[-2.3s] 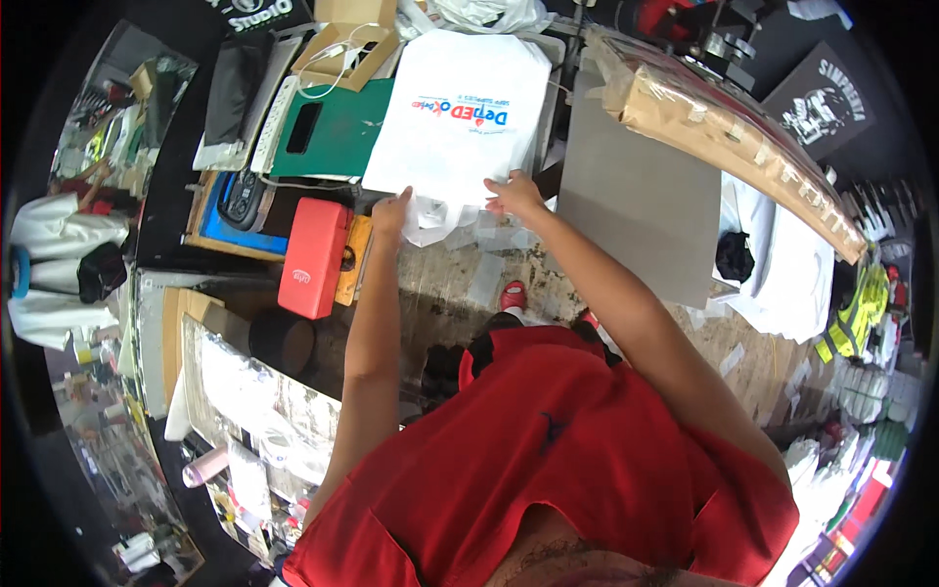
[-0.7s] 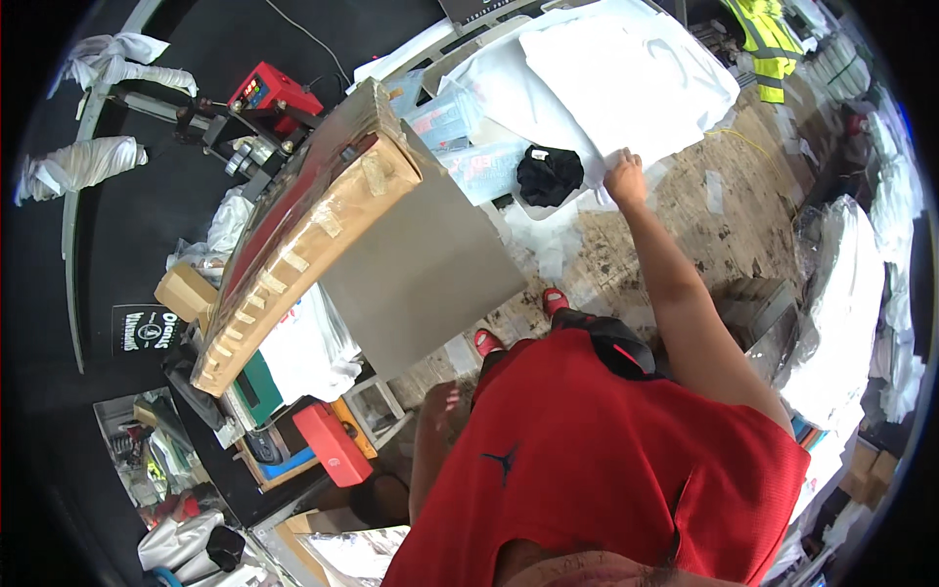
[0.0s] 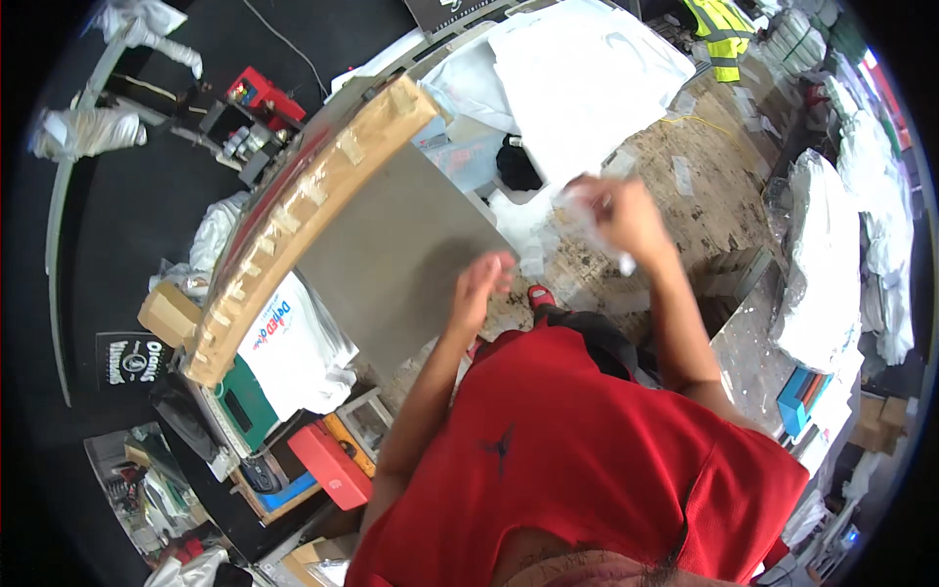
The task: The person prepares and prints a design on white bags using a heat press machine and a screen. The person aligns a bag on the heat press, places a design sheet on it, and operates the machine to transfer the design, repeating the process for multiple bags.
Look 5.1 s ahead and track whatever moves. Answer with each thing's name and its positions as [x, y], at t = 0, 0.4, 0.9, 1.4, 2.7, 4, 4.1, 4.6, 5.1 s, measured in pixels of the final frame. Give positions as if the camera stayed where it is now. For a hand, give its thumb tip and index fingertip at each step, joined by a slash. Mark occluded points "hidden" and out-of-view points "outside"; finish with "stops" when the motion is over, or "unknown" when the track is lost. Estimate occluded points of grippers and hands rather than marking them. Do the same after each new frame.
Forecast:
plain white bag: [590, 220] [514, 295] [409, 293] [395, 263] [405, 263] [396, 269] stops
left hand: [492, 259]/[508, 258] [498, 276]/[499, 274] [368, 307]/[372, 307] [355, 283]/[348, 287] [398, 269]/[380, 255] [440, 258]/[407, 247] [442, 260]/[411, 252] [431, 278]/[400, 259] [439, 269]/[400, 252]
right hand: [589, 205]/[571, 191] [532, 297]/[527, 293] [499, 265]/[505, 263] [465, 219]/[475, 208] [488, 177]/[489, 173] [451, 193]/[448, 182] [432, 225]/[425, 223] [448, 216]/[438, 216] [455, 234]/[437, 219]

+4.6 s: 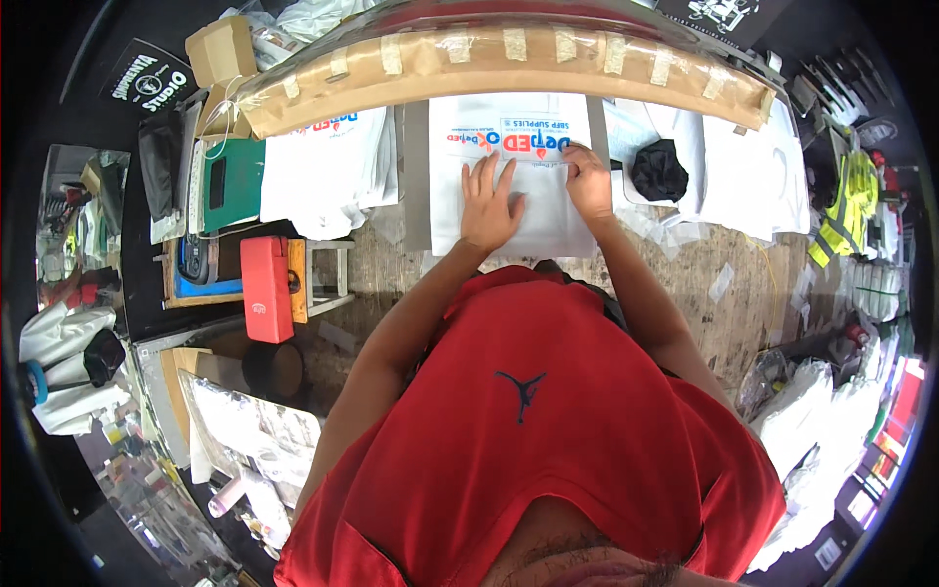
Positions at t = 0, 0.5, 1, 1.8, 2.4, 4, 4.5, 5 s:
red heat press top with handle: [491, 32] [491, 32] [491, 32] [491, 32] [491, 32] [491, 32] [541, 111] [495, 130]
left hand: [521, 195]/[509, 158] [532, 193]/[510, 151] [529, 190]/[510, 151] [527, 190]/[493, 150] [527, 191]/[508, 151] [568, 177]/[542, 121] [339, 475]/[485, 413] [551, 241]/[553, 168]
right hand: [573, 157]/[566, 150] [570, 176]/[567, 153] [534, 195]/[566, 162] stops

